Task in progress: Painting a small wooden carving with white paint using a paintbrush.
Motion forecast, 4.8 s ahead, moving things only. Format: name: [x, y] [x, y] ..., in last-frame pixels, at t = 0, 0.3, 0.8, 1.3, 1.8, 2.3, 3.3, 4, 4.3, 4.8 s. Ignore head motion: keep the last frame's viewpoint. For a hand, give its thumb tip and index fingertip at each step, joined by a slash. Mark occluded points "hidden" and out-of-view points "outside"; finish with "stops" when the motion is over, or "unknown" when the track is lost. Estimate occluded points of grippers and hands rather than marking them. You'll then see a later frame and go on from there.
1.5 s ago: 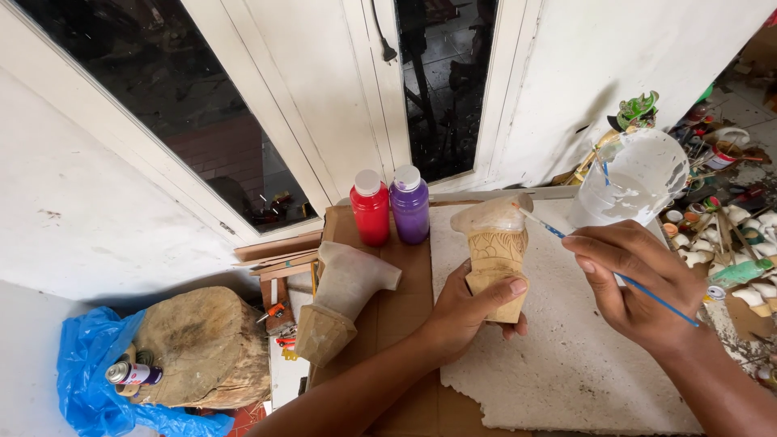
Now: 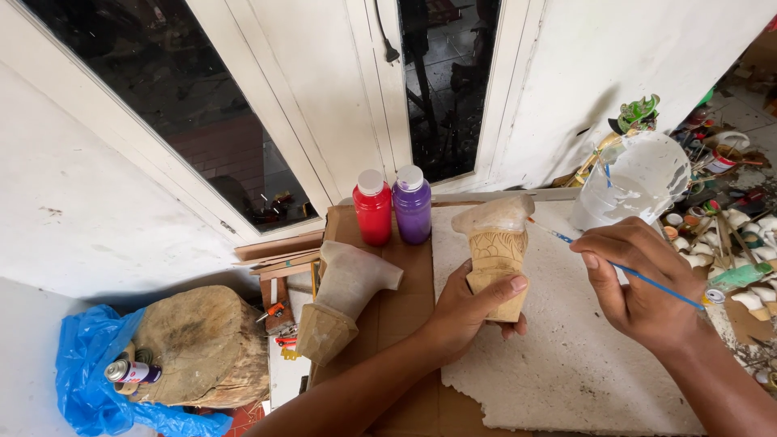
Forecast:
thin blue paintbrush: [614, 265] [597, 265] [609, 269] [610, 269] [603, 271] [609, 261] [618, 253] [606, 262] [607, 261] [624, 249]
left hand: [525, 280]/[516, 278] [524, 281]/[518, 280] [526, 281]/[517, 279] [526, 281]/[517, 279] [527, 282]/[519, 278] [519, 277]/[514, 282] [505, 268]/[515, 298] stops
right hand: [591, 253]/[578, 248] [575, 259]/[560, 244] [585, 259]/[573, 249] [587, 260]/[571, 248] [578, 263]/[566, 255] [593, 254]/[572, 243] [594, 245]/[582, 233] [587, 252]/[570, 240] [585, 253]/[569, 246] [599, 238]/[585, 231]

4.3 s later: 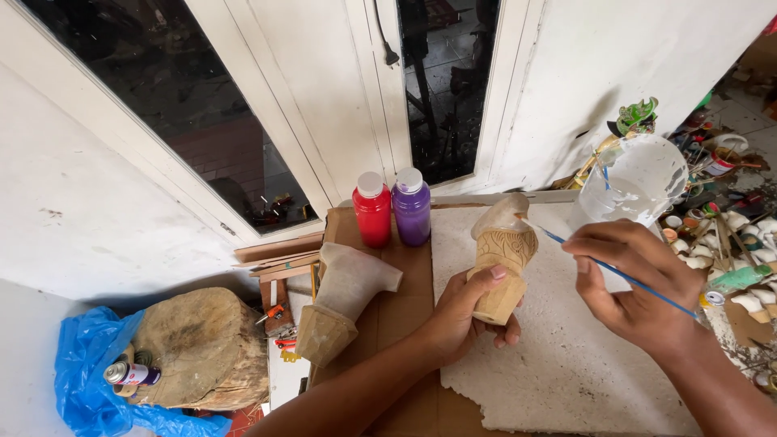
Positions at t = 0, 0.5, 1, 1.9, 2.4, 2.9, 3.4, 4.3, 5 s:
thin blue paintbrush: [606, 263] [622, 251] [617, 258] [714, 177] [698, 177] [693, 179] [700, 177] [615, 271] [619, 274]
left hand: [501, 269]/[514, 295] [502, 269]/[515, 300] [506, 274]/[515, 294] [500, 293]/[507, 277] [489, 288]/[511, 276] [501, 291]/[504, 268] [503, 291]/[506, 266] [510, 289]/[517, 275] [509, 289]/[515, 279]
right hand: [584, 255]/[567, 249] [597, 241]/[584, 234] [594, 250]/[579, 242] [714, 170]/[703, 173] [676, 175]/[676, 188] [674, 174]/[681, 197] [675, 172]/[692, 221] [588, 266]/[586, 249] [592, 268]/[587, 255]

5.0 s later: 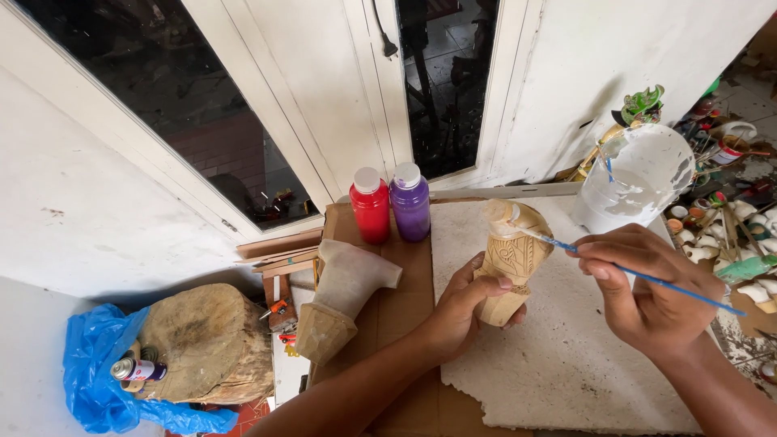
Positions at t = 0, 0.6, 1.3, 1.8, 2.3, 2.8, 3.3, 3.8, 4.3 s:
engraved wooden carving: [511, 260] [515, 262] [517, 264] [520, 266] [495, 241] stops
thin blue paintbrush: [622, 268] [631, 258] [631, 269] [645, 255] [655, 265] [658, 262] [670, 260] [662, 249] [672, 255]
left hand: [509, 284]/[516, 273] [510, 289]/[519, 276] [508, 291]/[519, 277] [508, 297]/[519, 279] [512, 279]/[486, 234] stops
right hand: [593, 263]/[589, 249] [610, 251]/[598, 236] [608, 262]/[595, 249] [620, 244]/[603, 237] [648, 256]/[623, 250] [667, 260]/[639, 253] [707, 262]/[666, 259] [673, 245]/[640, 246] [708, 254]/[671, 252]

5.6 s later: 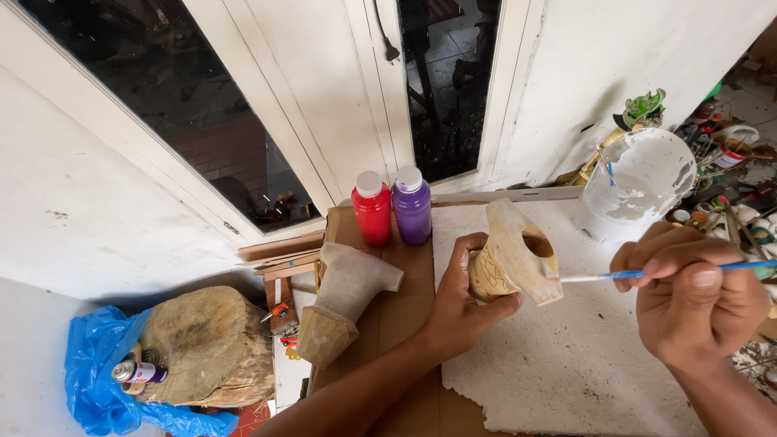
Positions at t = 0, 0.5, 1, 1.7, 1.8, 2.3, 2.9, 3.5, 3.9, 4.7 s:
engraved wooden carving: [510, 257] [510, 258] [513, 260] [505, 253] [503, 253] [501, 250] [499, 249] stops
thin blue paintbrush: [665, 272] [660, 251] [660, 260] [665, 264] [666, 265] [662, 257] [656, 257] [656, 267] [656, 270] [648, 268]
right hand: [702, 270]/[657, 271] [668, 247]/[634, 253] [668, 254]/[632, 260] [682, 253]/[646, 261] [696, 254]/[662, 264] [678, 251]/[637, 255] [666, 255]/[626, 255] [664, 273]/[626, 262] [665, 271]/[628, 266] [634, 270]/[599, 258]

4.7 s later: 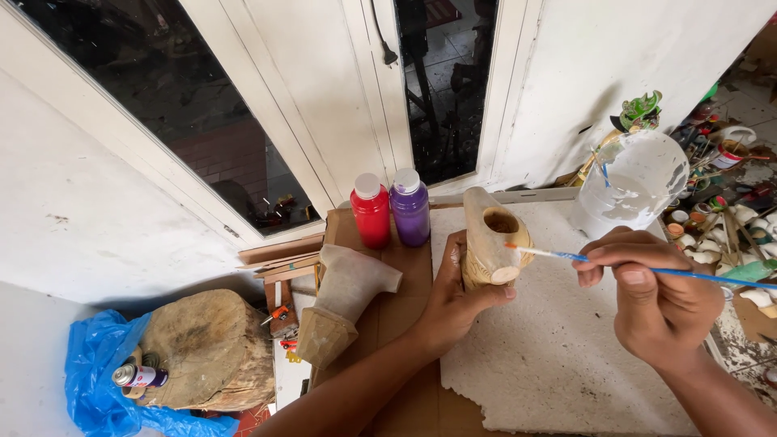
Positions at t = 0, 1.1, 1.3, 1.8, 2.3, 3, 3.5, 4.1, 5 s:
engraved wooden carving: [493, 245] [503, 252] [504, 253] [507, 255] [508, 254] [504, 251] [501, 250] [499, 251] [506, 268]
thin blue paintbrush: [642, 267] [661, 283] [663, 279] [656, 304] [655, 302] [656, 293] [661, 284] [658, 272] [646, 276]
left hand: [513, 291]/[490, 245] [506, 294]/[489, 246] [507, 296]/[489, 245] [504, 295]/[490, 246] [505, 294]/[491, 246] [506, 294]/[488, 245] [505, 292]/[487, 245] [508, 292]/[486, 242] [518, 294]/[508, 276]
right hand: [628, 268]/[595, 257] [690, 284]/[645, 282] [699, 288]/[654, 278] [676, 311]/[635, 297] [686, 316]/[637, 294] [676, 304]/[633, 289] [695, 292]/[654, 281] [687, 273]/[648, 270] [638, 268]/[610, 264]

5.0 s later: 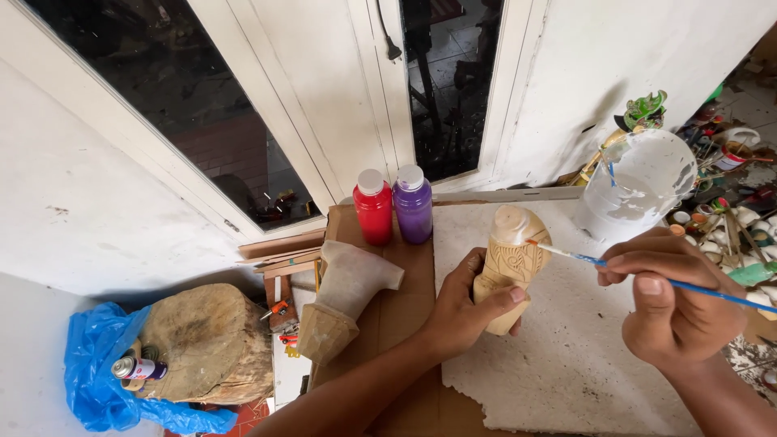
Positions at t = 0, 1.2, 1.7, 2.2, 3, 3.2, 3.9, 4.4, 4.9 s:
thin blue paintbrush: [653, 277] [625, 274] [633, 271] [582, 279] [602, 272] [571, 285] [620, 248] [613, 257] [617, 250]
right hand: [646, 268]/[617, 265] [598, 261]/[580, 248] [604, 256]/[590, 245] [559, 277]/[544, 257] [575, 259]/[560, 250] [550, 284]/[536, 264] [596, 239]/[579, 237] [591, 250]/[572, 246] [594, 245]/[574, 243]

